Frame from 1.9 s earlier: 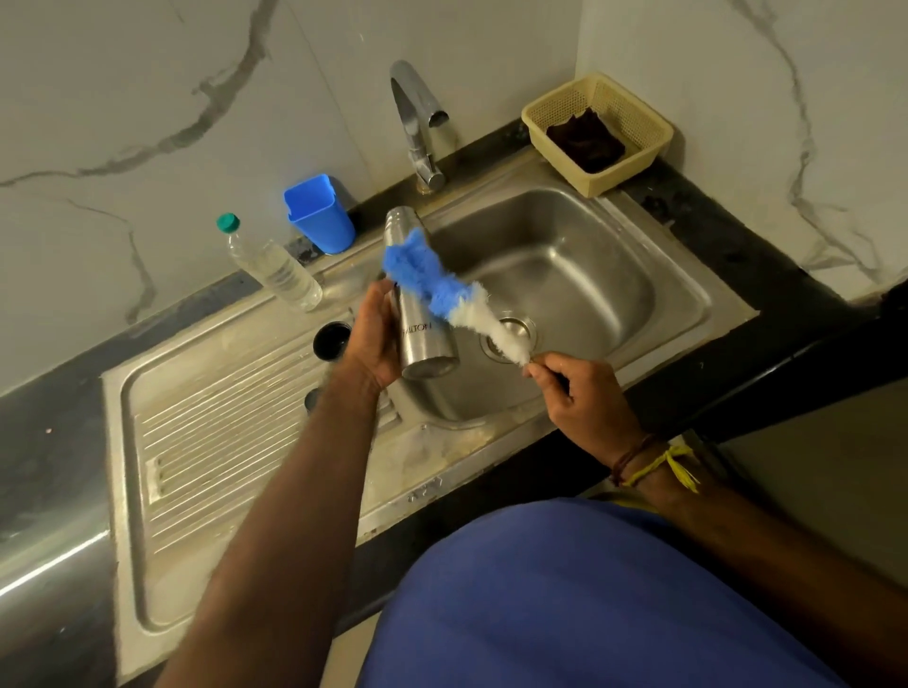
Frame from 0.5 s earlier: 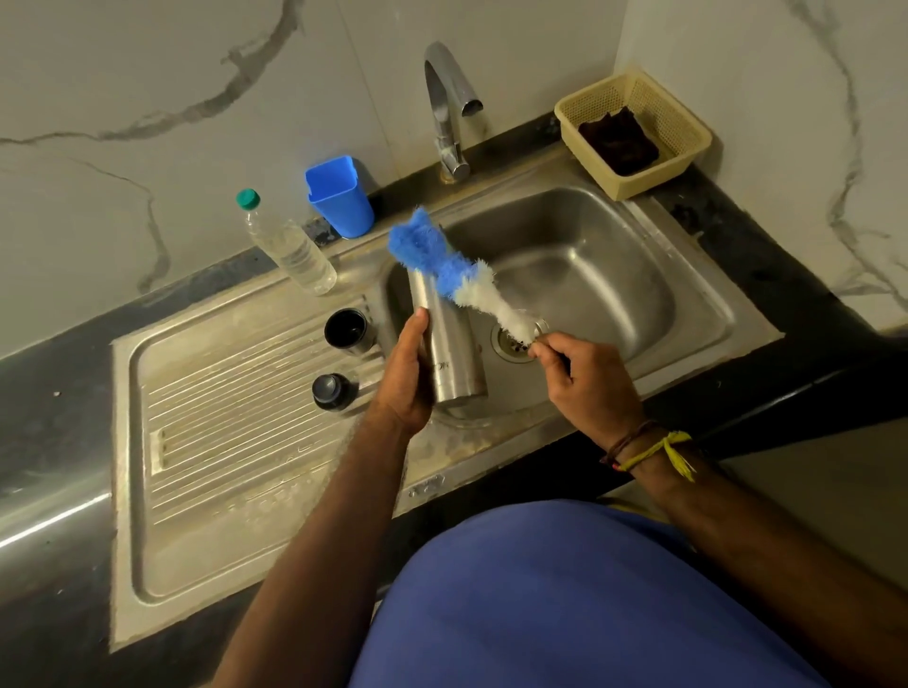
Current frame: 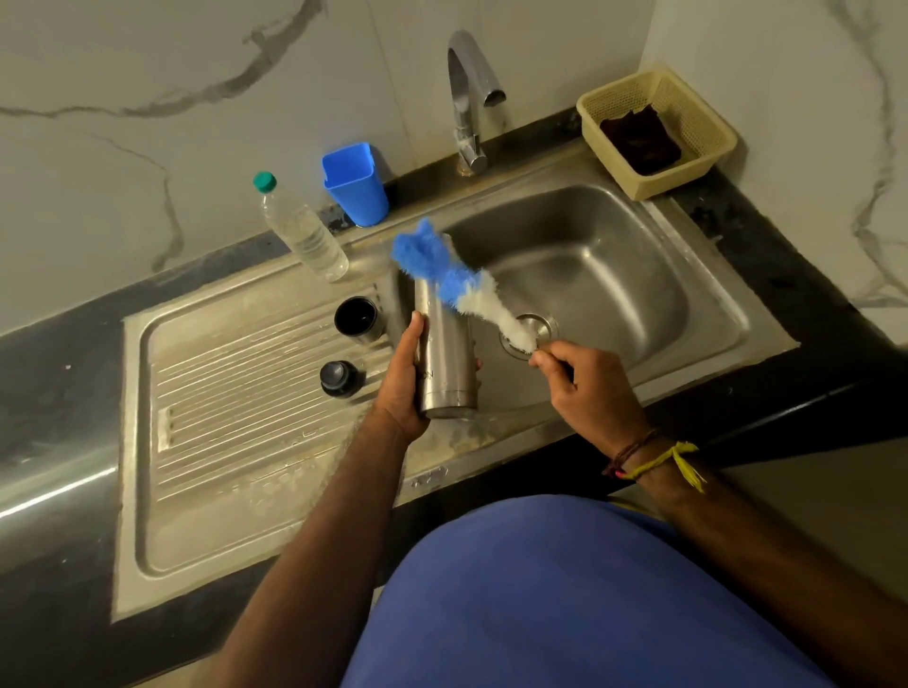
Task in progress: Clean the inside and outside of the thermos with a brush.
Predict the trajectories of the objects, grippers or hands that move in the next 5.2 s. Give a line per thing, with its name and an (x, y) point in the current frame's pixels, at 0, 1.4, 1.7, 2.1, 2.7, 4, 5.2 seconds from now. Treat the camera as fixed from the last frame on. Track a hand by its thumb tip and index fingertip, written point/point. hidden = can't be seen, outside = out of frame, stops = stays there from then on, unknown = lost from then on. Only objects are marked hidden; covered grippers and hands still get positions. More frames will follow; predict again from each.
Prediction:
stainless steel thermos: (444, 335) (457, 291) (439, 300) (441, 314) (426, 328) (406, 278) (412, 311)
blue and white bottle brush: (475, 294) (489, 314) (471, 314) (487, 269) (470, 286) (476, 305) (460, 276)
left hand: (427, 317)/(465, 338) (441, 279)/(475, 296) (418, 289)/(454, 301) (427, 324)/(451, 330) (407, 335)/(438, 346) (384, 277)/(420, 288) (401, 326)/(425, 334)
right hand: (538, 350)/(530, 361) (550, 388)/(542, 391) (535, 386)/(528, 388) (542, 335)/(537, 343) (521, 349)/(514, 361) (536, 371)/(529, 378) (519, 337)/(511, 349)

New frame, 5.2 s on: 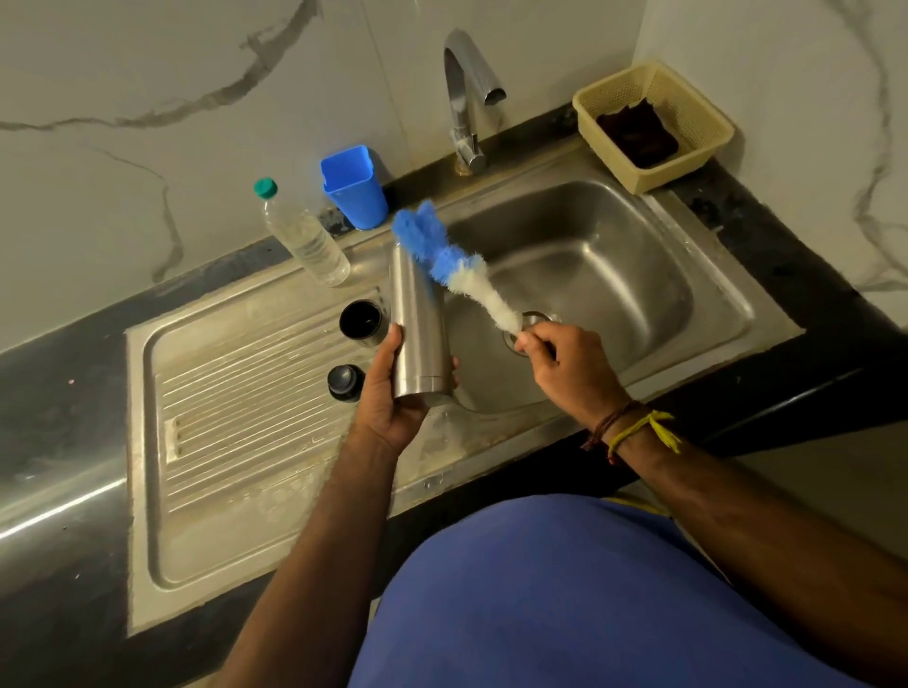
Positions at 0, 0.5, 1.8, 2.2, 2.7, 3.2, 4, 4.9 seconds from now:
stainless steel thermos: (418, 312) (427, 304) (424, 308) (433, 323) (436, 314) (412, 286) (430, 280) (434, 308)
blue and white bottle brush: (465, 275) (466, 284) (460, 293) (466, 278) (475, 284) (472, 315) (492, 286) (476, 264)
left hand: (409, 327)/(431, 335) (410, 306)/(440, 313) (406, 307)/(436, 316) (425, 344)/(435, 342) (418, 323)/(441, 329) (400, 303)/(416, 302) (398, 289)/(437, 297) (419, 331)/(436, 336)
right hand: (527, 334)/(519, 347) (526, 346)/(520, 358) (526, 349)/(523, 362) (527, 329)/(524, 345) (539, 341)/(530, 353) (541, 374)/(532, 381) (557, 348)/(551, 356) (543, 321)/(539, 337)

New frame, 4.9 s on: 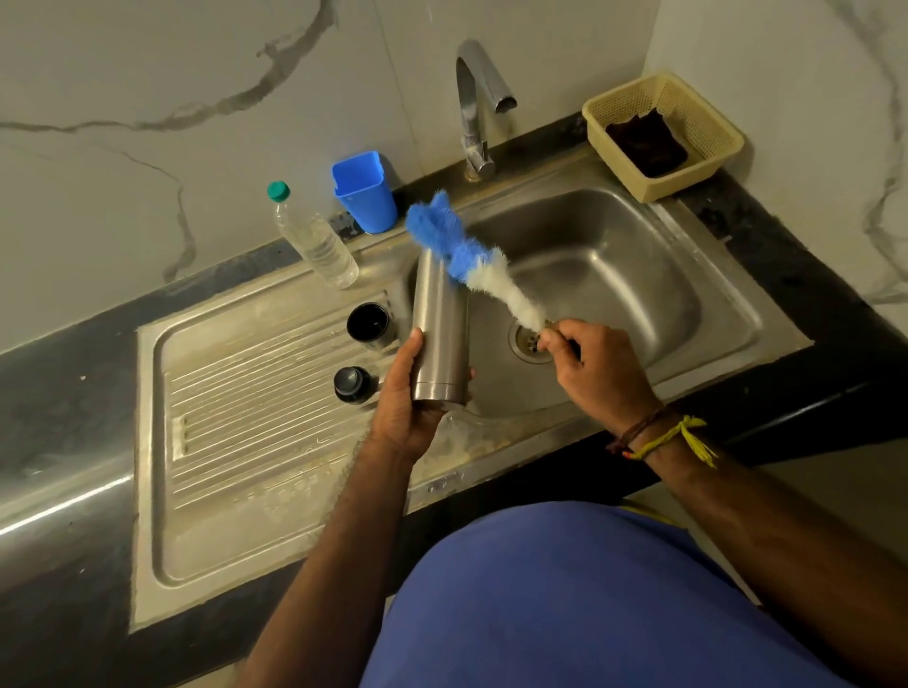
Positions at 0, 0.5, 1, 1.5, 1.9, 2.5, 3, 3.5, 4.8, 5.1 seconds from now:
stainless steel thermos: (441, 312) (438, 281) (429, 266) (440, 294) (459, 317) (451, 315) (433, 259) (434, 297) (440, 289) (447, 287)
blue and white bottle brush: (484, 270) (457, 312) (472, 325) (482, 295) (497, 255) (487, 294) (466, 319) (490, 289) (494, 303) (505, 298)
left hand: (426, 334)/(442, 340) (418, 303)/(440, 307) (401, 277)/(432, 286) (422, 316)/(447, 319) (441, 334)/(460, 340) (431, 332)/(449, 334) (397, 280)/(428, 291) (409, 300)/(444, 311) (419, 283)/(455, 292) (427, 251)/(462, 268)
right hand: (550, 328)/(545, 343) (533, 366)/(528, 375) (548, 380)/(540, 382) (549, 350)/(547, 364) (555, 312)/(550, 323) (550, 354)/(547, 369) (543, 374)/(535, 381) (554, 347)/(550, 363) (556, 372)/(550, 382) (569, 369)/(563, 381)

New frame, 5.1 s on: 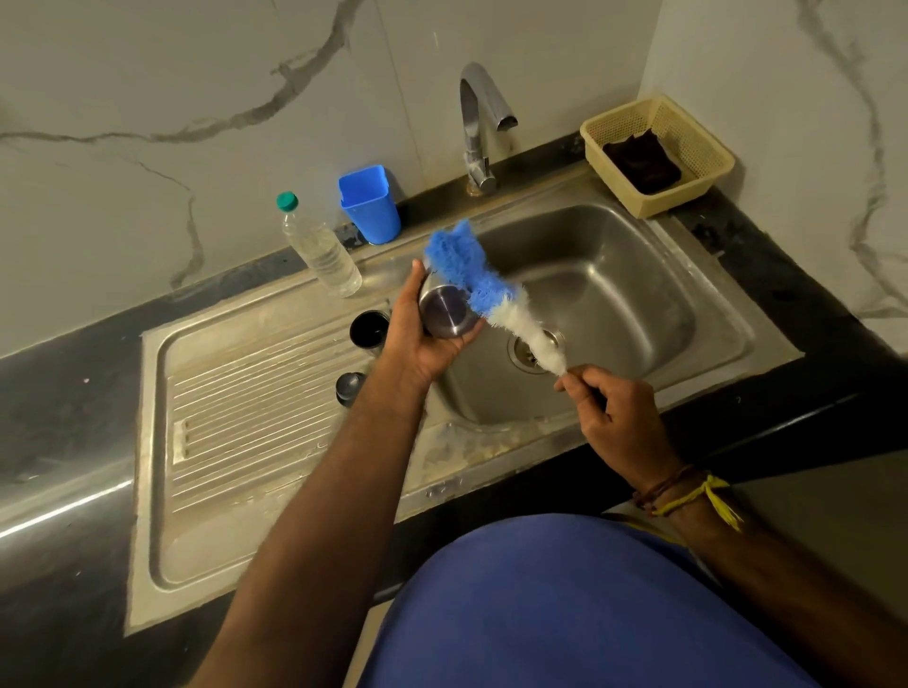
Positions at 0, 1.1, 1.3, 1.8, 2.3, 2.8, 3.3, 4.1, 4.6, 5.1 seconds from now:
stainless steel thermos: (448, 295) (461, 258) (460, 263) (451, 260) (447, 268) (407, 328) (382, 327) (390, 347) (336, 344) (256, 355)
blue and white bottle brush: (505, 306) (493, 289) (498, 284) (519, 285) (558, 256) (469, 272) (452, 270) (481, 281) (446, 289) (445, 267)
left hand: (430, 260)/(463, 277) (440, 253)/(457, 251) (442, 246)/(465, 247) (435, 231)/(468, 240) (474, 287)/(459, 289) (446, 372)/(396, 342) (427, 378)/(374, 344) (397, 422)/(387, 349) (303, 400)/(301, 323) (314, 389)/(257, 370)
right hand: (567, 375)/(560, 387) (559, 347)/(550, 349) (566, 339)/(557, 342) (579, 346)/(573, 344) (599, 332)/(585, 340) (540, 330)/(535, 338) (517, 331)/(510, 346) (560, 312)/(547, 349) (527, 314)/(534, 339) (507, 314)/(505, 339)

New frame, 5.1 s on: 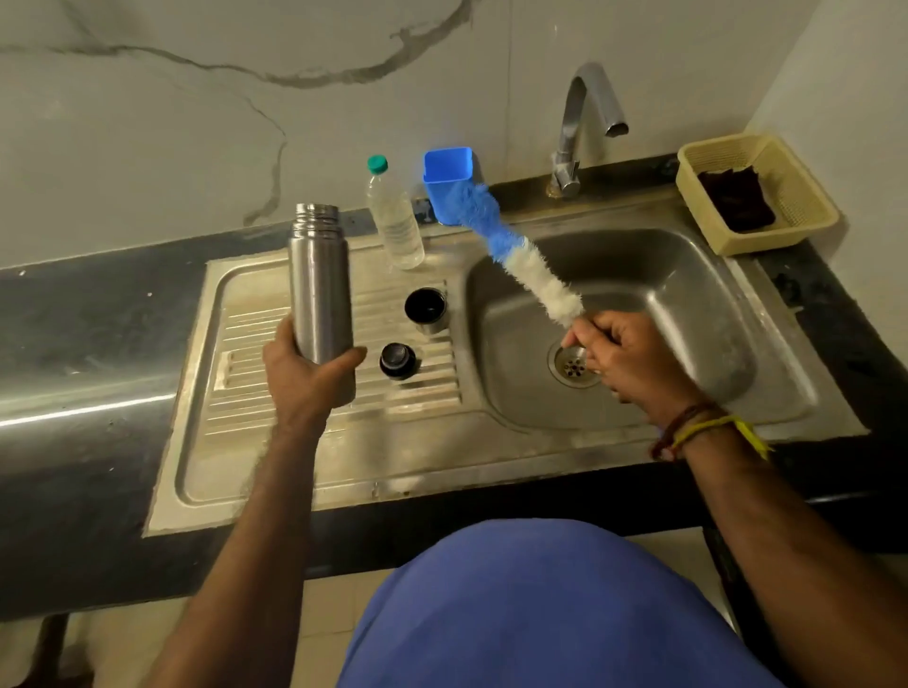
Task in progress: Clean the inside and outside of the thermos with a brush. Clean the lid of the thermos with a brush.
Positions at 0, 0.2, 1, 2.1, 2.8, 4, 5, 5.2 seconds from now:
stainless steel thermos: (321, 305) (299, 317) (296, 335) stops
blue and white bottle brush: (524, 261) (481, 289) (468, 322) (523, 303) (544, 295) (538, 300) (522, 267) (516, 266)
black thermos stopper: (399, 360) (399, 360) (399, 360) (468, 287) (471, 255) (477, 238) (470, 261) (469, 274)
left hand: (367, 351)/(316, 320) (355, 351)/(304, 338) (358, 386)/(271, 363) (496, 300)/(476, 279) (489, 266)/(462, 243) (461, 252)/(468, 243) (498, 270)/(480, 262) (479, 293)/(466, 269)
right hand: (575, 321)/(566, 345) (527, 343)/(515, 369) (504, 373)/(491, 392) (571, 368)/(568, 379) (589, 363)/(576, 373) (590, 348)/(576, 373) (581, 335)/(585, 355) (580, 332)/(582, 345)

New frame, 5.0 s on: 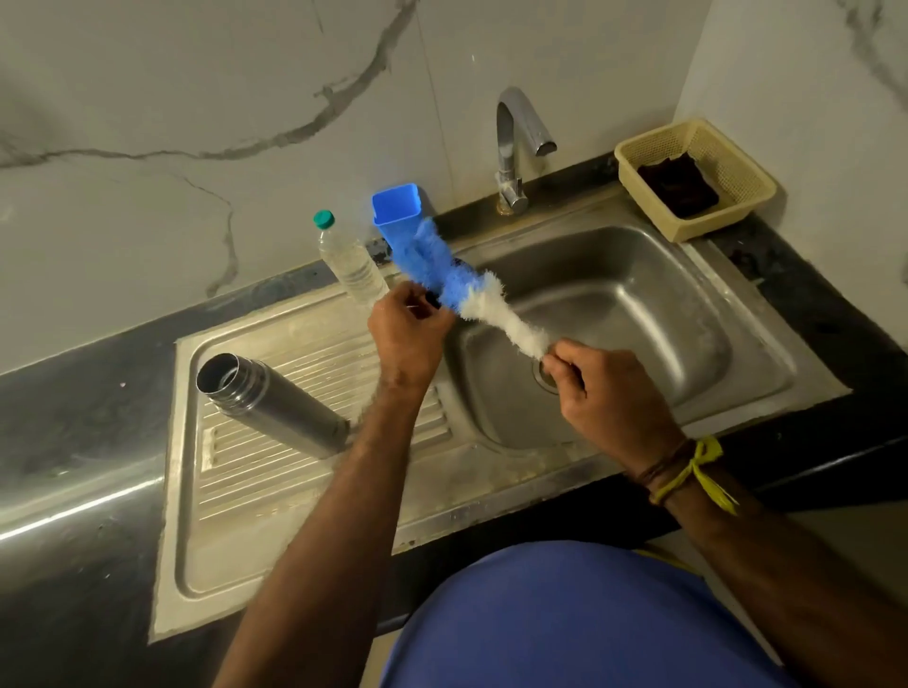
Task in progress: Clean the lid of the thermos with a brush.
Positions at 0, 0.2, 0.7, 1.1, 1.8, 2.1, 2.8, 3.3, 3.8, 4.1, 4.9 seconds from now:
blue and white bottle brush: (478, 298) (472, 299) (478, 314) (510, 339) (489, 342) (492, 336) (495, 361) (482, 358) (485, 366) (488, 363) (483, 330)
black thermos stopper: (430, 298) (431, 310) (422, 311) (401, 413) stops
steel cup lid with black interior: (398, 349) (398, 349) (398, 349) (398, 349) (398, 349) (406, 342) (443, 341) (436, 341) (433, 343) (426, 341) (441, 342)
left hand: (458, 302)/(439, 297) (445, 328)/(427, 306) (414, 328)/(419, 319) (405, 414)/(390, 406) (399, 381)/(346, 354) (428, 358)/(394, 329) (439, 362)/(453, 323) (437, 363)/(442, 323) (435, 367)/(440, 324) (446, 361)/(435, 322) (443, 335)/(451, 329)
right hand: (549, 355)/(556, 373) (546, 352)/(551, 364) (539, 371)/(534, 391) (559, 388)/(552, 409) (538, 388)/(532, 406) (547, 381)/(541, 399) (550, 376)/(553, 399) (547, 401)/(556, 391) (545, 392)/(554, 410) (549, 401)/(557, 411) (552, 376)/(554, 382)

